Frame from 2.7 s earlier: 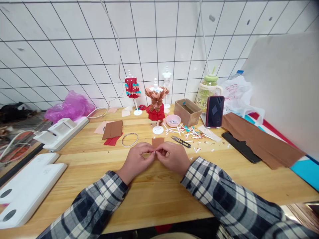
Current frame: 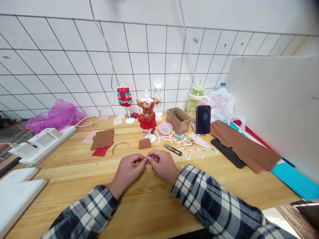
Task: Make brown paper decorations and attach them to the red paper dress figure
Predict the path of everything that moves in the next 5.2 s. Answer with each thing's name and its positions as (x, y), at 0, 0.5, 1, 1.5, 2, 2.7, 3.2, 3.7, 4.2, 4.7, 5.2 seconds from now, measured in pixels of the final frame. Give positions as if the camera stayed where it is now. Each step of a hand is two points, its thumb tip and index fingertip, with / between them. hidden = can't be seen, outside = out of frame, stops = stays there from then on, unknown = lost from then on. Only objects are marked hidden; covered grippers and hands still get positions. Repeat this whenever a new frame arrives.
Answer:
thin white tape strip: (147, 158) (145, 158) (147, 162) (152, 158) (160, 149) (170, 138) (142, 157) (143, 156) (164, 153) (144, 174) (145, 173)
left hand: (147, 160)/(147, 163) (144, 159)/(148, 161) (145, 161)/(148, 163) (146, 163)/(148, 166) (146, 163)/(147, 167) (147, 163)/(146, 168) (146, 164)/(146, 169) (149, 171)/(154, 171) (152, 174)/(158, 155) (137, 159)/(137, 160) (139, 154)/(141, 151)
right hand: (149, 159)/(146, 160) (147, 161)/(145, 159) (149, 160)/(148, 160) (156, 156)/(156, 156) (171, 147)/(164, 140) (167, 141)/(170, 130) (147, 166)/(144, 162) (154, 169)/(154, 168) (163, 146)/(164, 147) (156, 157)/(156, 158) (154, 155)/(156, 157)

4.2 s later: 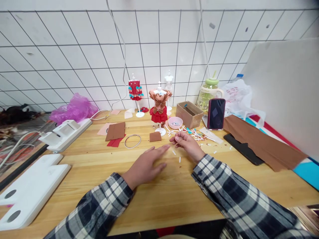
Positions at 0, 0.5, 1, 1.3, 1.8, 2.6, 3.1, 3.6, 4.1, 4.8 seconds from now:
small brown paper square: (155, 137) (155, 137) (155, 137) (156, 137) (154, 140) (157, 148) (156, 145) (161, 152) (161, 153) (159, 150)
thin white tape strip: (175, 145) (156, 163) (157, 163) (163, 154) hidden hidden hidden hidden hidden hidden
left hand: (164, 165)/(169, 147) (148, 151)/(148, 151) (150, 146)/(151, 143) (150, 141)/(152, 138) (149, 143)/(148, 144) (153, 150)/(151, 146) (151, 148)/(152, 146) (159, 156)/(159, 143) (157, 154)/(158, 151) (157, 155)/(157, 155)
right hand: (174, 138)/(175, 140) (168, 148)/(168, 150) (167, 146)/(168, 149) (163, 143)/(166, 147) (167, 144)/(168, 146) (177, 145)/(175, 146) (176, 147)/(176, 147) (175, 144)/(175, 145) (176, 145)/(176, 146) (177, 142)/(175, 143)

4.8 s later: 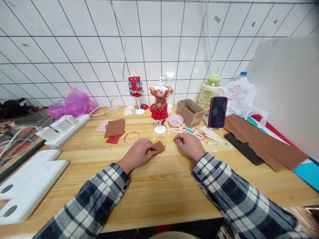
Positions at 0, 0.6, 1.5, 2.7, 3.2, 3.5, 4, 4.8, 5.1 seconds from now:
left hand: (156, 152)/(156, 152) (155, 152)/(156, 152) (156, 151)/(157, 152) (151, 141)/(151, 141) (161, 157)/(160, 155) stops
right hand: (177, 140)/(175, 141) (177, 140)/(175, 136) (178, 143)/(175, 144) (162, 162)/(159, 158) (163, 157)/(163, 155) (163, 156)/(164, 157) (163, 156)/(164, 157) stops

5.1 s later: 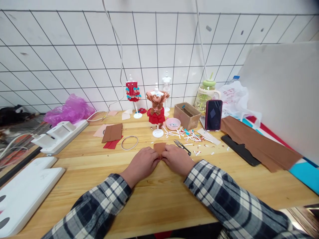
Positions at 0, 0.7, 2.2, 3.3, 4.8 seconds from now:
small brown paper square: (159, 149) (160, 149) (160, 152) (159, 153) (159, 157)

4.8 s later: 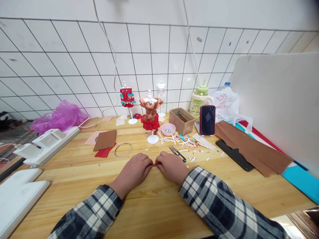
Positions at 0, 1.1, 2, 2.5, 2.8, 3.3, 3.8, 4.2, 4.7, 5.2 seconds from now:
small brown paper square: (154, 165) (155, 166) (154, 164) (151, 159) (150, 158) (150, 157) (150, 156) (153, 155) (155, 155) (155, 156)
thin white tape strip: hidden hidden hidden hidden hidden hidden (170, 152) (155, 163) stops
left hand: (152, 165)/(152, 167) (156, 167)/(157, 167) (153, 166)/(154, 167) (149, 162)/(148, 164) (148, 162)/(147, 163) (147, 162)/(147, 163) (148, 161)/(147, 162) (153, 159)/(151, 160) (155, 160)/(153, 161) (155, 160)/(153, 162)
right hand: (158, 164)/(158, 165) (157, 165)/(157, 165) (157, 164)/(157, 165) (173, 145)/(173, 146) (172, 154)/(173, 154) (173, 151)/(173, 153) (169, 147)/(168, 148) (155, 162)/(158, 157) stops

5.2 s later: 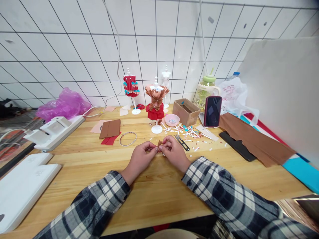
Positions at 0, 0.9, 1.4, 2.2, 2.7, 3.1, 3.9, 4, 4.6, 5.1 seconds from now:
small brown paper square: (159, 144) (154, 141) (156, 142) (163, 165) (158, 157) (158, 144) (158, 150) (159, 151) stops
thin white tape strip: (161, 150) (156, 146) (157, 146) hidden hidden (158, 148) hidden hidden hidden hidden
left hand: (159, 148)/(158, 150) (155, 145)/(153, 145) (156, 145)/(155, 145) (159, 165)/(162, 167) (156, 159)/(156, 161) (158, 149)/(158, 150) (158, 148)/(159, 155) (159, 150)/(159, 153) (159, 155)/(156, 158) (160, 154)/(160, 156)
right hand: (160, 148)/(163, 145) (159, 151)/(159, 147) (160, 146)/(157, 147) (162, 162)/(160, 163) (161, 159)/(162, 160) (160, 150)/(160, 152) (157, 150)/(159, 146) (158, 149)/(159, 147) (160, 153)/(159, 152) (159, 154)/(157, 154)

